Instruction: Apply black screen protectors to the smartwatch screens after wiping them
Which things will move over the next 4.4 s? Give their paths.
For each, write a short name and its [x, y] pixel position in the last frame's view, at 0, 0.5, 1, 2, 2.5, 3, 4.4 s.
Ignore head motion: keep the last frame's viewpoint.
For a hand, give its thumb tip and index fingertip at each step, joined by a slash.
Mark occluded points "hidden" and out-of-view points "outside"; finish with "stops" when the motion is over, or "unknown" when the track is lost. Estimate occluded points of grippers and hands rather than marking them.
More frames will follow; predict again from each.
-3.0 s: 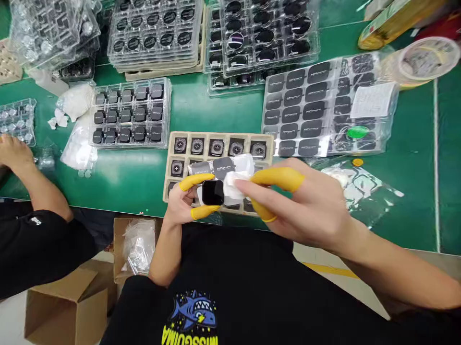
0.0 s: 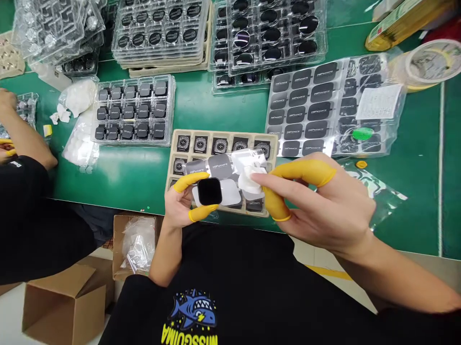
square smartwatch: [210, 191] [211, 195] [209, 197] [211, 189] [211, 197] [210, 204] [238, 216]
white wiping cloth: [250, 177] [247, 177] [242, 179] [220, 201] [209, 187] [432, 173] [431, 178]
small clear backing sheet of protectors: [225, 176] [225, 179] [223, 179] [222, 176] [225, 170] [227, 189] [251, 202]
black screen protector: [220, 167] [222, 169] [220, 169] [220, 169] [224, 167] [222, 180] [253, 191]
left hand: [220, 206]/[207, 175] [221, 211]/[208, 180] [221, 213]/[209, 180] [219, 209]/[210, 179] [221, 212]/[213, 180] [217, 218]/[211, 191] [237, 227]/[249, 203]
right hand: [268, 183]/[243, 178] [265, 180]/[241, 176] [259, 182]/[236, 180] [233, 205]/[220, 207] [223, 198]/[209, 196] [402, 162]/[408, 169] [256, 191]/[248, 184]

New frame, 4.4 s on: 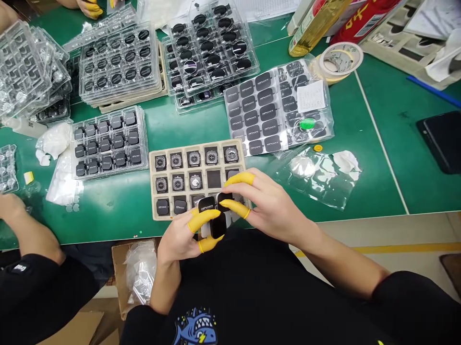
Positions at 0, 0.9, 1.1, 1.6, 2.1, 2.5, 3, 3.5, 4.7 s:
left hand: [220, 236]/[222, 212] [219, 236]/[221, 215] [219, 237]/[222, 215] [218, 233]/[222, 215] [217, 232]/[224, 215] [218, 234]/[225, 215] [218, 233]/[215, 211] [219, 234]/[216, 212] [215, 233]/[212, 212]
right hand: [226, 199]/[219, 194] [226, 201]/[220, 199] [225, 202]/[222, 203] [228, 199]/[225, 201] [227, 199]/[226, 203] [230, 197]/[230, 202] [229, 200]/[219, 206] [225, 201]/[215, 196] [234, 205]/[227, 213]

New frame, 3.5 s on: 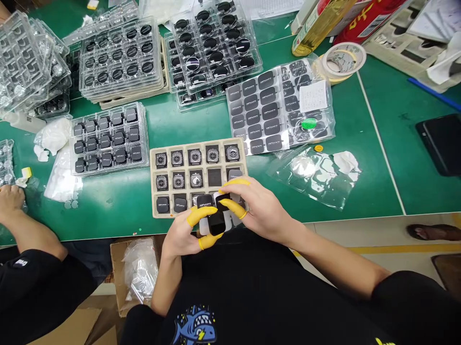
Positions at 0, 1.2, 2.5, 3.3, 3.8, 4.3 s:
square smartwatch: [216, 223] [211, 221] [214, 222] [203, 218] [208, 211] [206, 207]
small clear backing sheet of protectors: [227, 212] [223, 211] [225, 211] [216, 205] [223, 206] [220, 207]
black screen protector: [223, 201] [221, 202] [221, 201] [226, 209] [208, 205] [202, 205]
left hand: [219, 232]/[217, 210] [215, 231]/[212, 210] [217, 231]/[217, 210] [209, 230]/[202, 206] [213, 227]/[205, 195] [212, 222]/[201, 192]
right hand: [227, 199]/[217, 194] [235, 203]/[228, 211] [228, 196]/[222, 199] [237, 209]/[235, 212] [209, 198]/[217, 202] [197, 200]/[209, 204]

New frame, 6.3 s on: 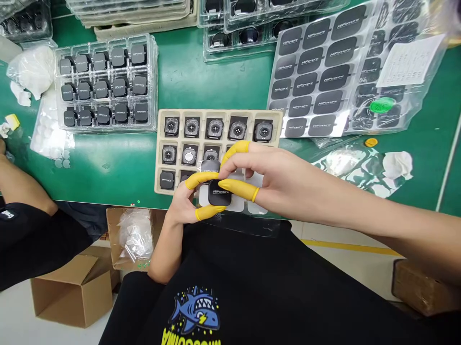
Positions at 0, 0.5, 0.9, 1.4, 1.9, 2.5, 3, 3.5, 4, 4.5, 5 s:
square smartwatch: [219, 193] [219, 190] [221, 189] [220, 187] [214, 189] [243, 152] [239, 153] [236, 154] stops
square smartwatch: [212, 155] [212, 155] [212, 155] [212, 155] [212, 155] [212, 155] [212, 155] [209, 155] [204, 168] [182, 192] [201, 206]
small clear backing sheet of protectors: [238, 201] [237, 196] [231, 210] [233, 208] [225, 208] [173, 189] [150, 175] [137, 170] [147, 172] [163, 169] [189, 171]
black screen protector: [220, 193] [219, 190] [221, 187] [220, 185] [214, 189] [243, 152] [239, 153] [236, 154] stops
left hand: [223, 212]/[217, 175] [221, 211]/[216, 174] [222, 209]/[216, 178] [226, 208]/[219, 173] [221, 207]/[216, 175] [162, 204]/[147, 189] [148, 190]/[142, 187] [142, 186]/[135, 185] [151, 192]/[151, 188] [176, 194]/[167, 188] [200, 219]/[188, 185]
right hand: [224, 181]/[222, 185] [219, 200]/[224, 183] [218, 189]/[227, 187] [209, 185]/[229, 187] [206, 176]/[222, 188] [246, 149]/[244, 149] [218, 154]/[220, 145] [208, 160]/[211, 156] [197, 171]/[196, 159] [175, 204]/[182, 186] [196, 199]/[195, 194]

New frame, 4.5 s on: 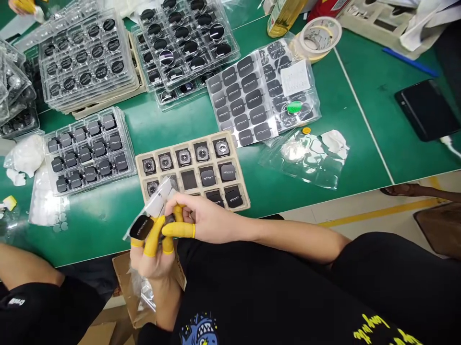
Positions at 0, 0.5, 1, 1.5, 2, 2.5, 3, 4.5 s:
square smartwatch: [169, 224] [185, 232] [189, 230] [189, 224] [177, 226] [180, 223] [183, 216] [193, 213]
white wiping cloth: [335, 143] [335, 143] [335, 143] [335, 143] [335, 143] [339, 139] [341, 135] [193, 203]
small clear backing sheet of protectors: [151, 208] [171, 204] [180, 204] [181, 201] [168, 204] [172, 199] [175, 192] [192, 191]
left hand: [168, 226]/[159, 224] [193, 244]/[172, 217] [202, 239]/[182, 214] [201, 233]/[183, 211] [185, 229]/[162, 215] [189, 227]/[166, 211] [194, 221]/[168, 205] [206, 228]/[189, 203]
right hand: [163, 238]/[168, 219] [181, 228]/[181, 223] [191, 220]/[189, 222] [192, 216]/[193, 220] [252, 183]/[262, 184] [300, 143]/[303, 139] [342, 126]/[358, 132] [206, 197]/[199, 203]

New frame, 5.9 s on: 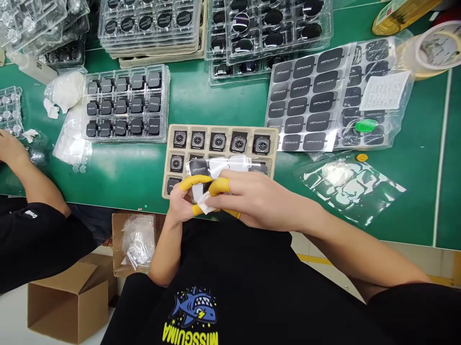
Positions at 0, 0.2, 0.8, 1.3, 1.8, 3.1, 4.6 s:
white wiping cloth: [207, 201] [237, 190] [211, 199] [230, 190] [233, 207] [210, 195] [229, 210]
small clear backing sheet of protectors: [225, 171] [223, 180] [226, 169] [224, 176] [217, 180] [221, 173] [215, 179]
left hand: [217, 216]/[209, 181] [213, 215]/[205, 182] [216, 219]/[209, 181] [213, 221]/[205, 181] [208, 218]/[199, 180] [213, 221]/[204, 181] [207, 221]/[195, 181]
right hand: [226, 195]/[212, 204] [248, 189]/[238, 196] [227, 194]/[211, 200] [246, 186]/[228, 185] [249, 198]/[233, 204] [231, 191]/[212, 194] [250, 205]/[231, 205]

